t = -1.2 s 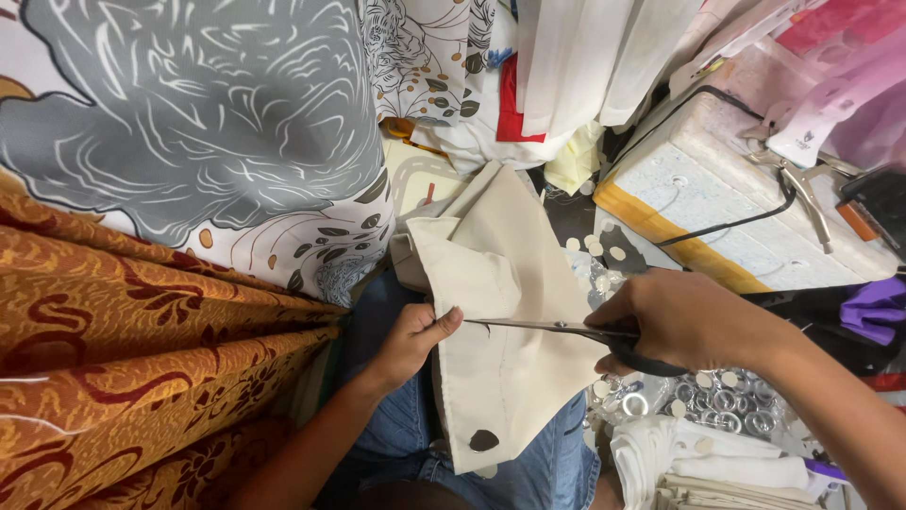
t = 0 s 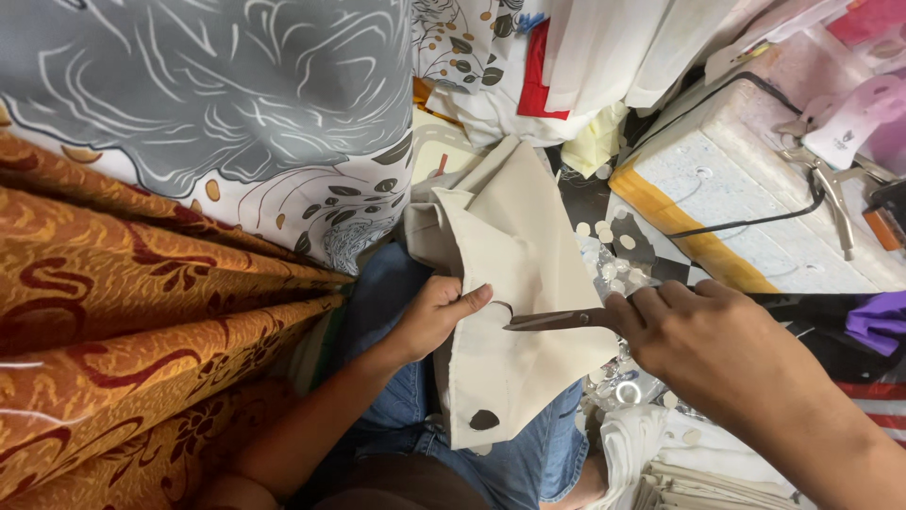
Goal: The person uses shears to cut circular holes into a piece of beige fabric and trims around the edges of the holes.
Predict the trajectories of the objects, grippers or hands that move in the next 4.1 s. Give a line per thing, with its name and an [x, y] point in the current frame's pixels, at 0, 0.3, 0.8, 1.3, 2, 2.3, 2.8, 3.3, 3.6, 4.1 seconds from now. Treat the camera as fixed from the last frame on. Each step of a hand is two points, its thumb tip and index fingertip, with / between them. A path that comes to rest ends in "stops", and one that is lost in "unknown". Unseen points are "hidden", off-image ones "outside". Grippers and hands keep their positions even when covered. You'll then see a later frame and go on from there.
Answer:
black-handled shears: [595, 319] [592, 319] [603, 337] [594, 359] [575, 382] [575, 393] [558, 398] [548, 414] [545, 415] [539, 421]
beige fabric piece: [510, 290] [504, 287] [502, 282] [493, 281] [493, 283] [497, 282] [505, 277] [516, 273] stops
left hand: [490, 290]/[452, 309] [491, 289]/[446, 304] [491, 286]/[445, 307] [488, 287]/[452, 318] [481, 282]/[482, 317] [488, 285]/[494, 316] [502, 294]/[533, 303] [518, 305]/[525, 322] [527, 321]/[543, 340] [534, 331]/[539, 363]
right hand: [649, 318]/[633, 310] [637, 328]/[641, 315] [685, 373]/[639, 326] [613, 400]/[614, 355] [579, 422]/[598, 387] [571, 440]/[594, 397] [544, 444]/[570, 408] [518, 454]/[556, 417] [514, 449]/[550, 424] [511, 448]/[539, 433]

